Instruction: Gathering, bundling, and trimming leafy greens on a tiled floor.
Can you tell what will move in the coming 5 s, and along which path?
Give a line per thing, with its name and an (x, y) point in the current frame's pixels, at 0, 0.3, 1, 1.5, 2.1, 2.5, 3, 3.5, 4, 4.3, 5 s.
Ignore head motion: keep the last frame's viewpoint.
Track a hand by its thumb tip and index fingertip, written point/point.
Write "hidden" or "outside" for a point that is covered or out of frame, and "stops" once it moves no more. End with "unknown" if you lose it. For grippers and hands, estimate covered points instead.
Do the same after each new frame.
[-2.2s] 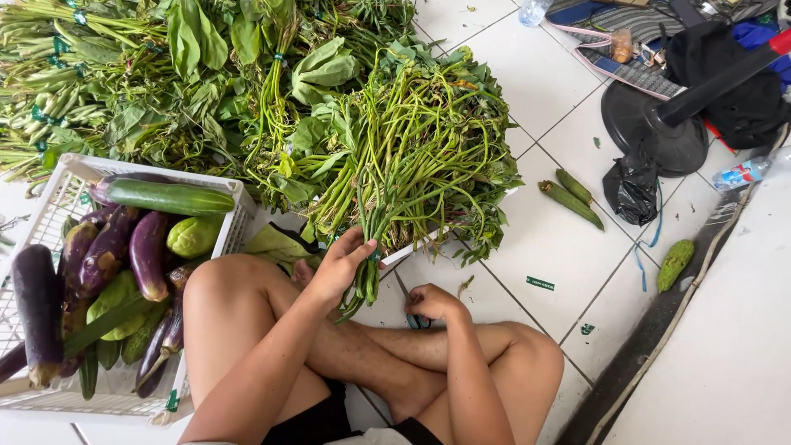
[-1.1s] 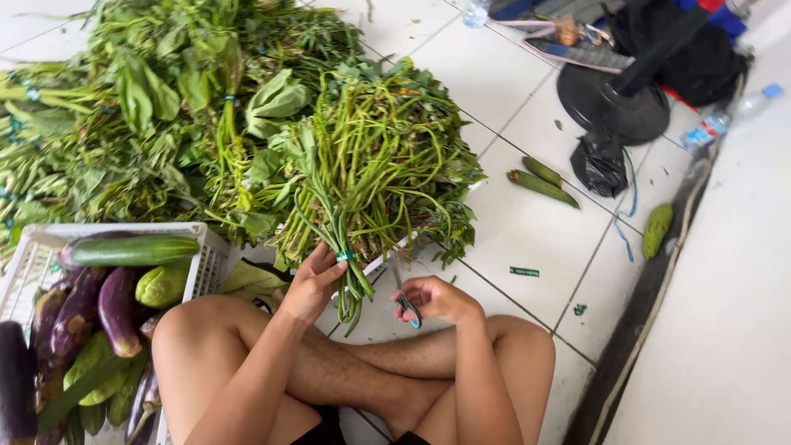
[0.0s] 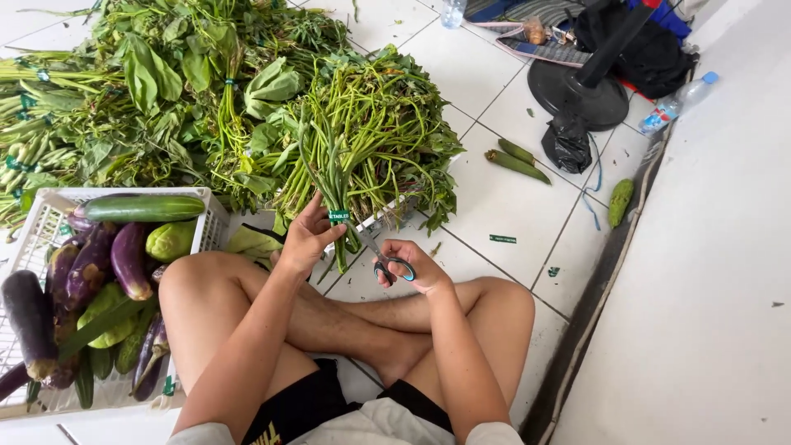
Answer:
black and teal scissors: (384, 261) (383, 256) (376, 254) (377, 252) (375, 254) (404, 276) (380, 292) (375, 288) (369, 282) stops
bunch of long green beans: (334, 198) (339, 195) (328, 191) (336, 199) (341, 203) (326, 208) (355, 219) (374, 238) (428, 207) (458, 112) (371, 116)
left hand: (345, 230)/(320, 192) (347, 232)/(322, 190) (339, 221)/(317, 192) (341, 225)/(326, 194) (340, 223)/(330, 196) (320, 214)/(321, 207) (331, 226)/(343, 215) (348, 248)/(367, 234) (291, 254)/(294, 247) (289, 254)/(295, 232) (294, 273)/(294, 270)
right hand: (387, 267)/(385, 260) (386, 263)/(384, 256) (379, 269)/(376, 259) (383, 265)/(377, 258) (374, 270)/(379, 254) (389, 286)/(404, 277) (381, 292)/(372, 281) (348, 271)/(349, 256) (395, 227)/(403, 224) (389, 123)/(413, 118) (440, 220)/(439, 222)

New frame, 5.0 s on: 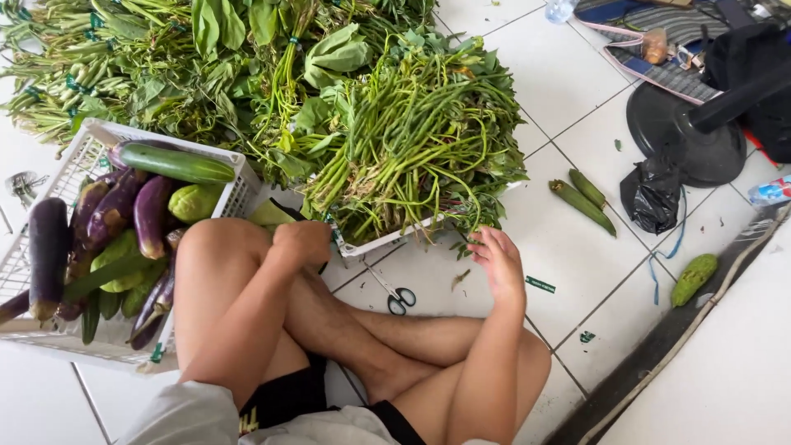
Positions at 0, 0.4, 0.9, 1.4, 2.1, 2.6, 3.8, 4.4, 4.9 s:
left hand: (317, 248)/(317, 244) (299, 232)/(287, 219) (300, 218)/(295, 212) (322, 202)/(316, 197) (341, 212)/(319, 200) (336, 220)/(315, 195) (332, 232)/(329, 230) (336, 221)/(327, 212) (332, 225)/(337, 225)
right hand: (482, 230)/(480, 230) (432, 239)/(439, 237) (435, 239)/(438, 236) (435, 243)/(444, 241) (428, 254)/(438, 257) (434, 257)/(442, 259) (432, 259)/(439, 262) (428, 258)/(434, 260) (435, 259)/(426, 260)

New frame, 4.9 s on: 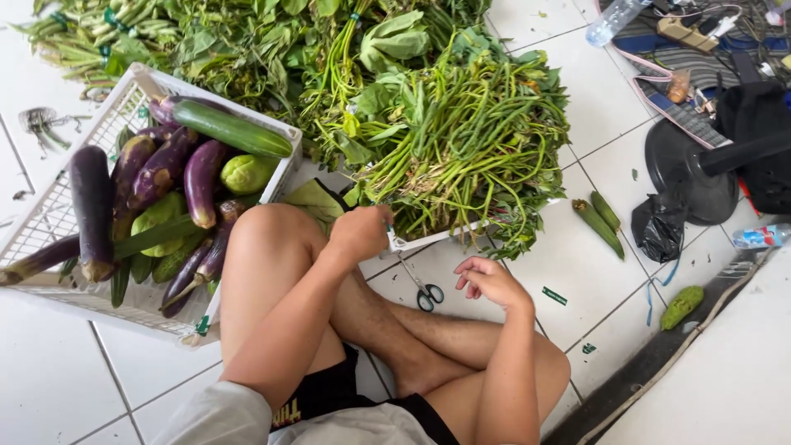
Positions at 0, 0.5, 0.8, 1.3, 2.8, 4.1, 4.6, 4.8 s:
bunch of light green stalks: (344, 49) (344, 49) (344, 49) (345, 55) (470, 253) (439, 204) (440, 196) (438, 182)
green printed tape band: (355, 16) (355, 16) (355, 16) (358, 33) (451, 231) (403, 207) (413, 213) (409, 199)
left hand: (380, 228)/(383, 229) (400, 264)/(395, 272) (389, 271)/(384, 277) (398, 267)/(389, 273) (410, 226)/(442, 238) (343, 222)/(397, 210) (351, 237)/(416, 227) (353, 221)/(419, 220)
right hand: (467, 274)/(457, 273) (395, 122)/(378, 116) (330, 89)/(336, 75) (331, 107)/(338, 105) (512, 308)/(532, 262) (503, 175)/(508, 162) (426, 296)/(433, 288) (426, 295)/(431, 286)

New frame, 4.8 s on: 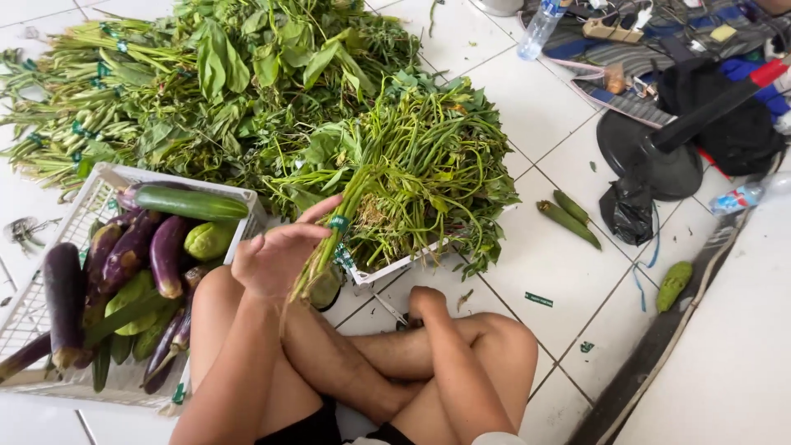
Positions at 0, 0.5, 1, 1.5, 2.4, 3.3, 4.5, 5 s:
black and teal scissors: (402, 320) (412, 295) (421, 233) (412, 241) (409, 245) (412, 239) (417, 282) (382, 294)
bunch of light green stalks: (350, 201) (379, 143) (383, 169) (390, 168) (390, 166) (386, 168) (382, 163) (385, 173)
green printed tape band: (339, 224) (370, 212) (387, 205) (390, 196) (392, 197) (391, 199) (391, 197) (397, 208)
left hand: (260, 252)/(330, 239) (363, 193)/(357, 185) (387, 218)/(378, 184) (396, 224)/(380, 176) (401, 223)/(379, 174) (398, 222)/(382, 196) (395, 221)/(378, 202) (396, 230)/(384, 214)
right hand: (413, 320)/(418, 310) (413, 305)/(413, 303) (453, 260)/(429, 248) (414, 267)/(412, 242) (408, 262)/(404, 250) (405, 254)/(410, 238) (412, 303)/(415, 280) (424, 301)/(416, 289)

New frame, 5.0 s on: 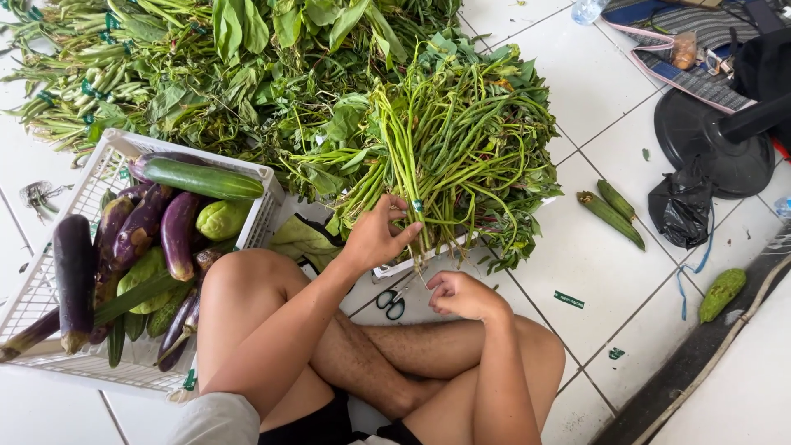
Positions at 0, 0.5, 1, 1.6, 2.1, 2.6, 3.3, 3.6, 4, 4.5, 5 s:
bunch of light green stalks: (405, 163) (420, 186) (423, 192) (436, 199) (456, 204) (442, 207) (427, 198) (424, 195) (440, 187) (593, 130) (370, 96)
green printed tape band: (417, 206) (432, 231) (433, 235) (435, 241) (429, 225) hidden hidden hidden hidden hidden hidden
left hand: (414, 228)/(402, 208) (417, 249)/(415, 234) (418, 250)/(417, 241) (415, 251)/(417, 246) (418, 247)/(414, 232) (359, 252)/(349, 254) (352, 247)/(348, 255) (360, 247)/(352, 250) (360, 240)/(345, 246) (376, 275)/(372, 280) (390, 285)/(389, 290)
right hand: (440, 303)/(432, 287) (415, 261)/(425, 245) (425, 254)/(432, 265) (460, 261)/(460, 275) (475, 268)/(473, 281) (441, 257)/(442, 268) (418, 250)/(415, 264) (415, 248)/(412, 265) (433, 246)/(428, 254) (497, 160)/(511, 151) (351, 124)/(380, 122)

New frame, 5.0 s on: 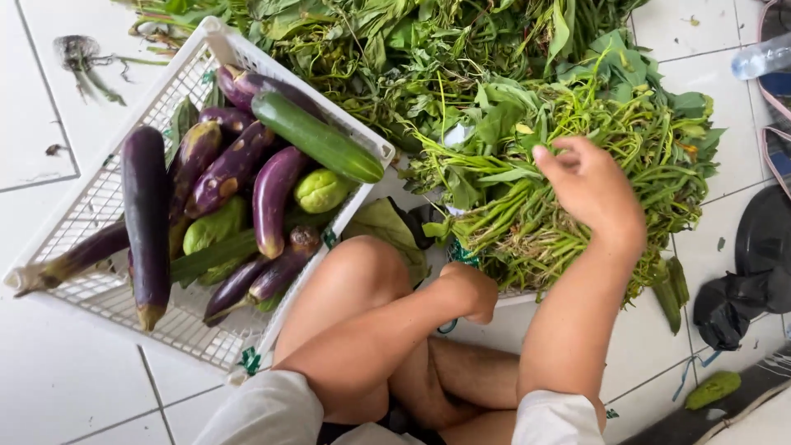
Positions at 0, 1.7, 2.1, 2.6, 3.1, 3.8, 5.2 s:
bunch of red-stemmed leafy greens: hidden (511, 42) outside outside (462, 169) (575, 217) (518, 89)
left hand: (474, 314)/(464, 312) (462, 337)/(441, 333) (473, 315)/(457, 319) (474, 293)/(456, 296) (475, 185)/(468, 180) (478, 246)/(484, 210) (482, 203)/(487, 187)
right hand: (535, 150)/(554, 152) (501, 73)/(506, 59) (570, 41)/(572, 35) outside (444, 303)/(472, 264) (435, 278)/(450, 265) (437, 286)/(451, 274)

